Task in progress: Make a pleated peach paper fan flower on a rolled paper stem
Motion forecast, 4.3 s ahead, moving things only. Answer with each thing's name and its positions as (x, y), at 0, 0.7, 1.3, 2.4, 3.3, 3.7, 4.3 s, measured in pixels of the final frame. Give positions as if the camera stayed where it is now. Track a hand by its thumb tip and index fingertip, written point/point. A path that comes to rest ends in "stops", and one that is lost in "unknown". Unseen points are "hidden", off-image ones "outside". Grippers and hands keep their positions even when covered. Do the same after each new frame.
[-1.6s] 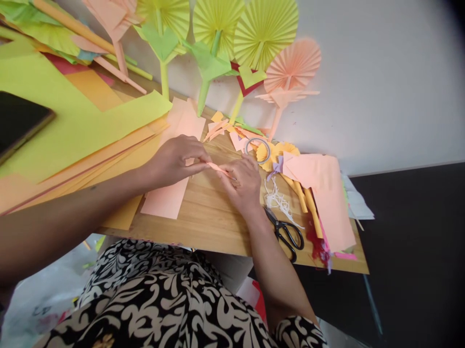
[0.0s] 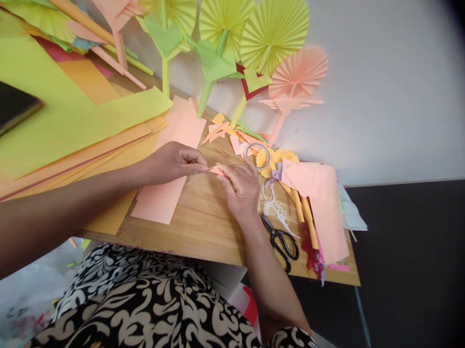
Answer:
folded pleated peach paper fan: (215, 170) (214, 172) (215, 174) (213, 173) (214, 170) (210, 178) (216, 158)
left hand: (207, 168)/(201, 174) (207, 165)/(199, 175) (214, 167)/(212, 156) (209, 170)/(206, 173) (212, 165)/(207, 167) (210, 173)/(203, 178) (203, 153)/(197, 156)
right hand: (217, 173)/(212, 166) (218, 173)/(214, 160) (214, 174)/(218, 149) (213, 175)/(211, 153) (217, 174)/(212, 170) (212, 178)/(211, 183) (232, 168)/(231, 160)

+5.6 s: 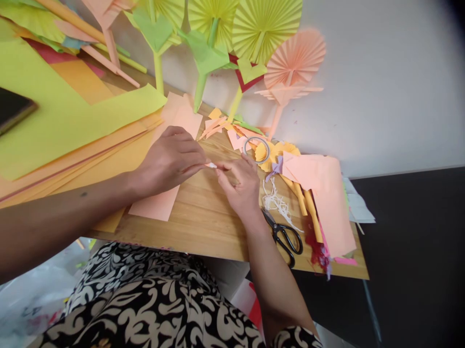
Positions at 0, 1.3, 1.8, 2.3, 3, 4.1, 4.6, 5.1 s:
right hand: (217, 167)/(213, 168) (220, 169)/(217, 174) (219, 169)/(216, 176) (220, 170)/(218, 178) (216, 169)/(213, 169) (212, 168)/(209, 174) (213, 169)/(213, 178) (213, 167)/(213, 176)

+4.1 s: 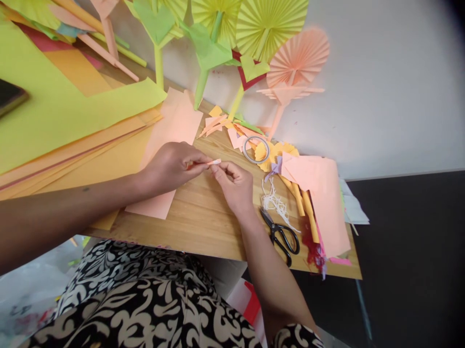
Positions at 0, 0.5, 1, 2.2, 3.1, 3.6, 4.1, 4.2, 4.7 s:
white tape backing strip: hidden hidden hidden hidden hidden (218, 159) (224, 161) (224, 162) (250, 155)
left hand: (209, 162)/(206, 170) (209, 164)/(202, 171) (207, 162)/(201, 170) (208, 165)/(201, 172) (213, 163)/(213, 167) (214, 159)/(217, 162) (208, 162)/(217, 150) (207, 158)/(215, 146) (209, 170)/(219, 150)
right hand: (212, 166)/(209, 172) (213, 167)/(213, 176) (213, 165)/(212, 175) (214, 168)/(211, 174) (216, 162)/(212, 171) (217, 163)/(213, 168) (226, 162)/(219, 163) (227, 162)/(221, 163) (257, 153)/(250, 155)

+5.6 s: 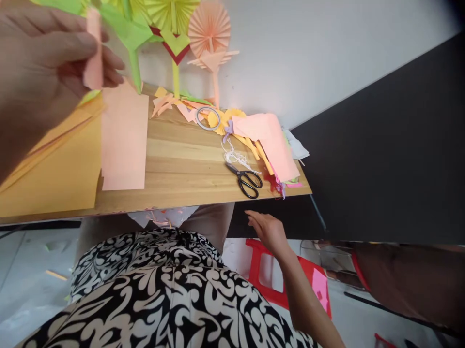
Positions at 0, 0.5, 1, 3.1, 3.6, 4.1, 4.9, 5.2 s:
folded pleated peach paper fan: hidden hidden (61, 84) (110, 119) (144, 135) (147, 133) (137, 132) (137, 132)
creased peach paper rectangle: (252, 127) (252, 127) (259, 119) (179, 166) stops
right hand: (251, 217)/(245, 212) (279, 140)/(278, 133) (275, 116)/(278, 105) (182, 184)/(179, 176) (183, 183)/(179, 176) (183, 183)/(179, 176) (214, 188)/(213, 183) (249, 186)/(246, 177)

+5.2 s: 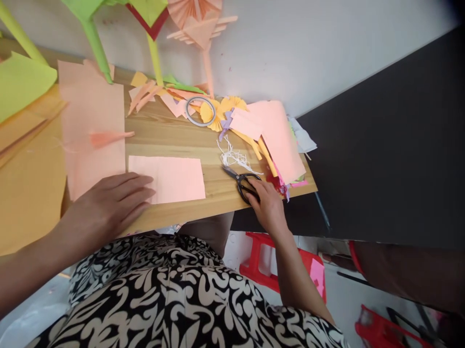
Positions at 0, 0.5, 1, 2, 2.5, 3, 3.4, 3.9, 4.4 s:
black scissors: (242, 182) (260, 190) (254, 192) (264, 178) (264, 179) (264, 179) (264, 179) (264, 179) hidden
tangle of white string: (234, 157) (234, 157) (234, 157) (232, 157) (221, 156) stops
small peach paper pieces: (246, 122) (246, 122) (246, 122) (246, 122) (246, 124) (273, 108) (231, 178) stops
left hand: (143, 204)/(157, 199) (138, 208)/(160, 193) (219, 183)/(229, 176) (234, 144)/(231, 149) (243, 213)/(249, 210) (177, 211)/(193, 208) (186, 207)/(195, 212) (192, 212)/(197, 216) (190, 209)/(197, 213)
right hand: (249, 191)/(246, 180) (260, 200)/(261, 186) (253, 200)/(255, 187) (268, 185)/(266, 177) (253, 133)/(259, 109) (272, 128)/(278, 132) (250, 165)/(245, 160) (213, 128)/(207, 125) (206, 136)/(202, 134)

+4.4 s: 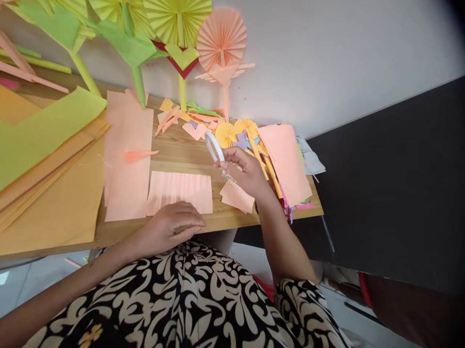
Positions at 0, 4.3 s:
thin white tape roll: (214, 148) (180, 212)
left hand: (200, 226)/(205, 230) (168, 225)/(169, 226)
right hand: (220, 162)/(216, 159) (234, 243)/(227, 248)

